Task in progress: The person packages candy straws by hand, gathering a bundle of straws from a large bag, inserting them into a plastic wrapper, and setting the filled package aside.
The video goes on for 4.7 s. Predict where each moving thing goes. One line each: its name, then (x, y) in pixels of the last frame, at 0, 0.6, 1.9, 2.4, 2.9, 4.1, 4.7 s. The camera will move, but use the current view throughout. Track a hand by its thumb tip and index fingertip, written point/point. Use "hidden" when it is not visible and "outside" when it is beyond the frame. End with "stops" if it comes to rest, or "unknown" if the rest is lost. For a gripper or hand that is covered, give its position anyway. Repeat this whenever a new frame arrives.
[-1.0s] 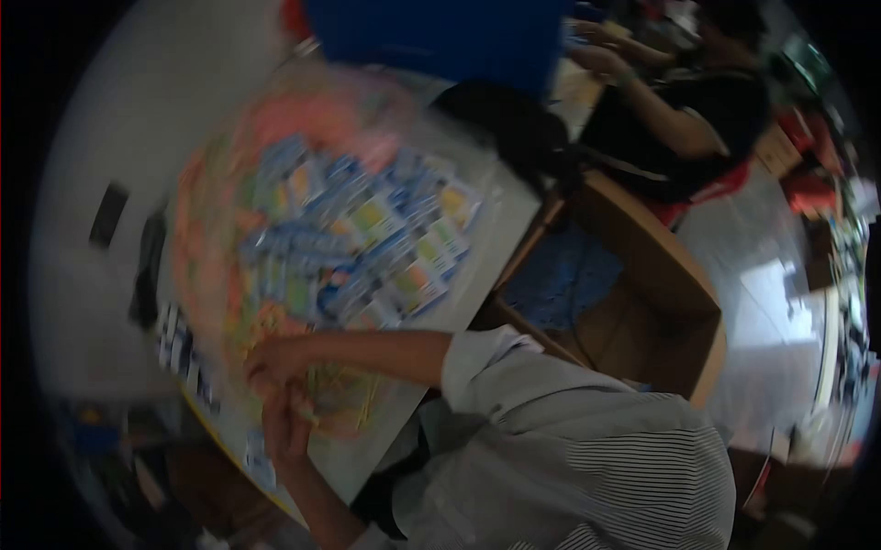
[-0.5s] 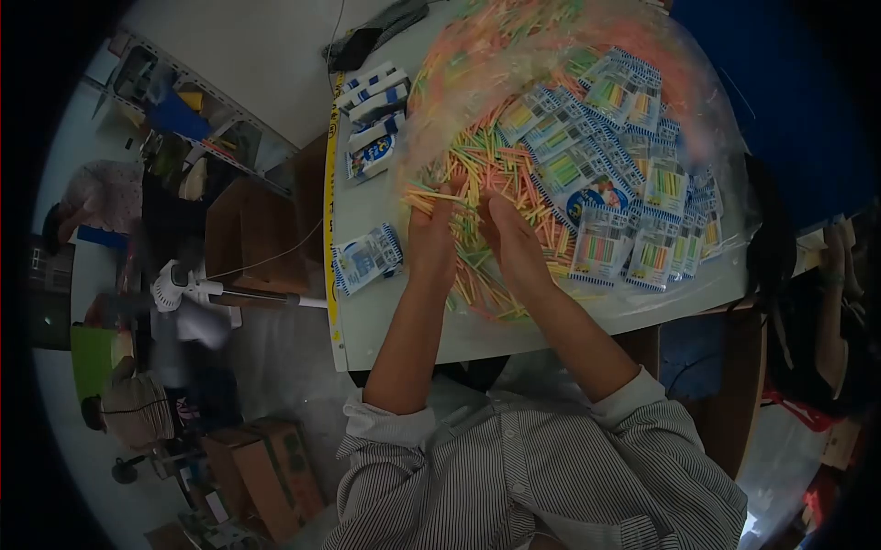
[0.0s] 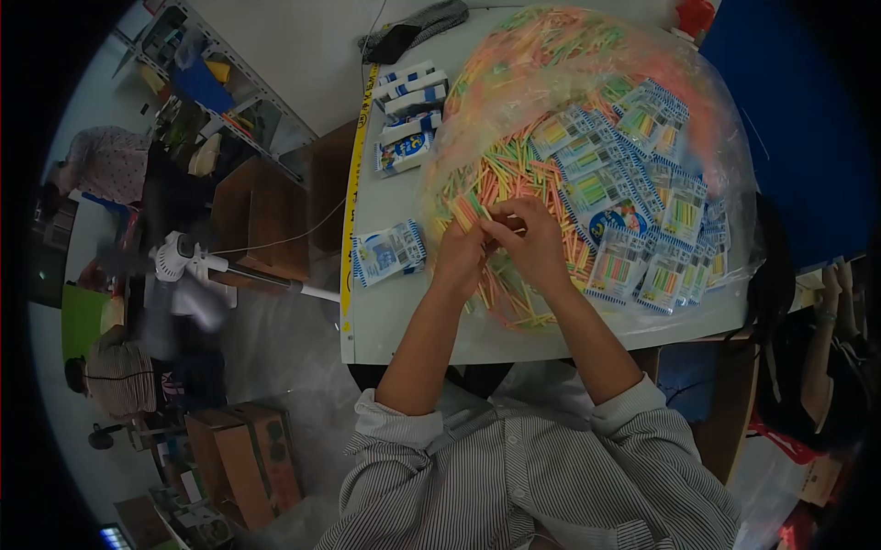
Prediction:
bundle of colorful candy straws: (468, 213) (447, 218) (469, 316) (466, 310) (474, 340) (469, 343) (463, 337)
left hand: (482, 214)/(491, 208) (465, 213)/(477, 203) (479, 318)/(497, 312) (471, 309)/(486, 302) (485, 325)/(501, 313) (477, 342)/(495, 338) (469, 336)/(483, 337)
right hand: (492, 223)/(495, 210) (501, 219)/(471, 213) (474, 282)/(456, 283) (480, 299)/(476, 290) (458, 315)/(451, 325) (489, 311)/(476, 301) (477, 325)/(479, 317)

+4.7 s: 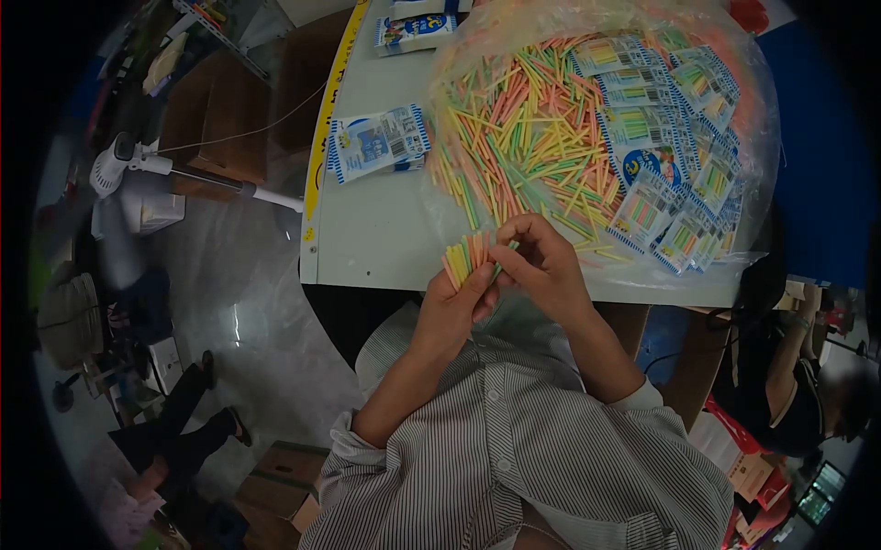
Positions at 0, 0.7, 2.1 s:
bundle of colorful candy straws: (475, 261) (477, 270) (479, 280)
left hand: (482, 262)/(498, 264) (486, 270)/(501, 268) (487, 281)/(499, 282)
right hand: (498, 248)/(501, 239) (499, 253)/(494, 246) (489, 268)/(484, 260)

